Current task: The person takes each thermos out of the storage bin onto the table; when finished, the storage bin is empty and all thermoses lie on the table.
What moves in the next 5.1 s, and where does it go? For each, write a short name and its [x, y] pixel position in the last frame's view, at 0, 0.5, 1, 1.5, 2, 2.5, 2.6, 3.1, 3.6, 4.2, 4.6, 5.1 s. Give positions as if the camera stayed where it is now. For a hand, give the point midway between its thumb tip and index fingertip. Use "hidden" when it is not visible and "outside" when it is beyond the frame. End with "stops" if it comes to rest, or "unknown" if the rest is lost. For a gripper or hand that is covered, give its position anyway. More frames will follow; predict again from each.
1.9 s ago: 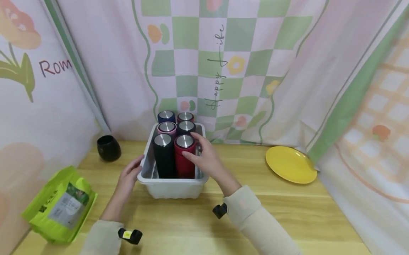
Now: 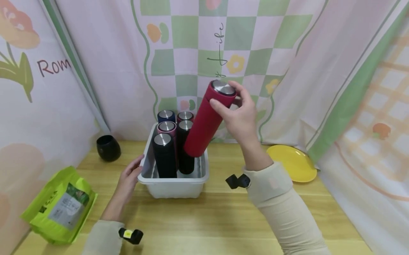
red thermos: [208, 119] [239, 117] [252, 130] [256, 133] [258, 135] stops
right hand: [229, 91] [261, 90] [270, 108] [273, 113] [274, 116] [273, 110] [270, 108] [244, 103] [214, 110] [182, 129] [172, 141] [170, 145]

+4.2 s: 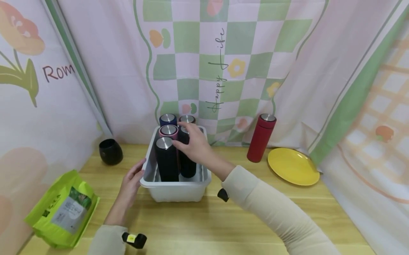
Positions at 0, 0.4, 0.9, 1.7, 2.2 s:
black thermos: [167, 160] [167, 160] [167, 160] [171, 154] [185, 135]
right hand: [184, 132] [174, 144] [171, 148] [176, 136] [195, 108]

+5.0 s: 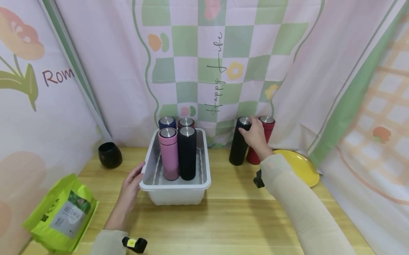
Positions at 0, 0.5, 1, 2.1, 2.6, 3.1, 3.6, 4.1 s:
black thermos: [187, 153] [187, 153] [187, 153] [188, 154] [190, 147] [202, 127] [226, 113] [228, 127]
right hand: [254, 121] [234, 116] [209, 126] [194, 134] [199, 123] [224, 101] [252, 92] [242, 108]

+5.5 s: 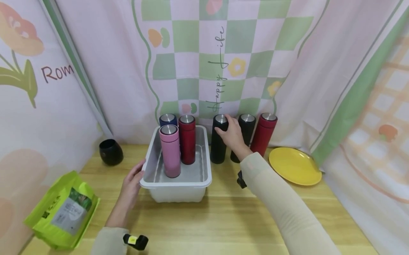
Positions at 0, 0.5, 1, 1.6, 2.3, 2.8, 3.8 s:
pink thermos: [171, 151] [171, 151] [171, 151] [171, 151] [171, 152] [171, 153] [191, 142]
right hand: [229, 121] [230, 120] [230, 117] [200, 117] [175, 131] [173, 134] [200, 118]

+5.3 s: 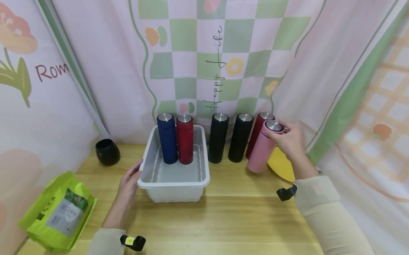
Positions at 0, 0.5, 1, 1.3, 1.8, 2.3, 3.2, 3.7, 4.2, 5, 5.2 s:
pink thermos: [264, 147] [269, 154] stops
red thermos: [185, 140] [185, 140] [185, 140] [185, 140] [185, 140] [185, 140] [187, 140] [188, 135] [192, 123] [229, 120] [239, 127]
right hand: [280, 125] [285, 133] [285, 131] [277, 118] [235, 107] [202, 111] [193, 120] [196, 112] [201, 97] [242, 90] [253, 98]

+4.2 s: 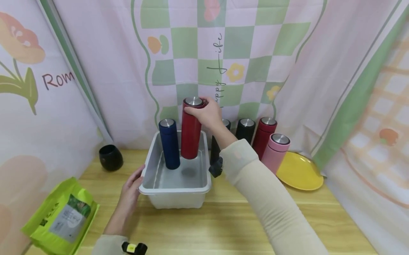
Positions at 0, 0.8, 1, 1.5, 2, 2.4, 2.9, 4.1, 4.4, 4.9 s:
red thermos: [191, 128] [228, 125] [239, 131] [248, 153] [247, 160] stops
right hand: [202, 102] [242, 95] [254, 103] [263, 129] [262, 138] [262, 138] [257, 133] [180, 121] [175, 124] [176, 125]

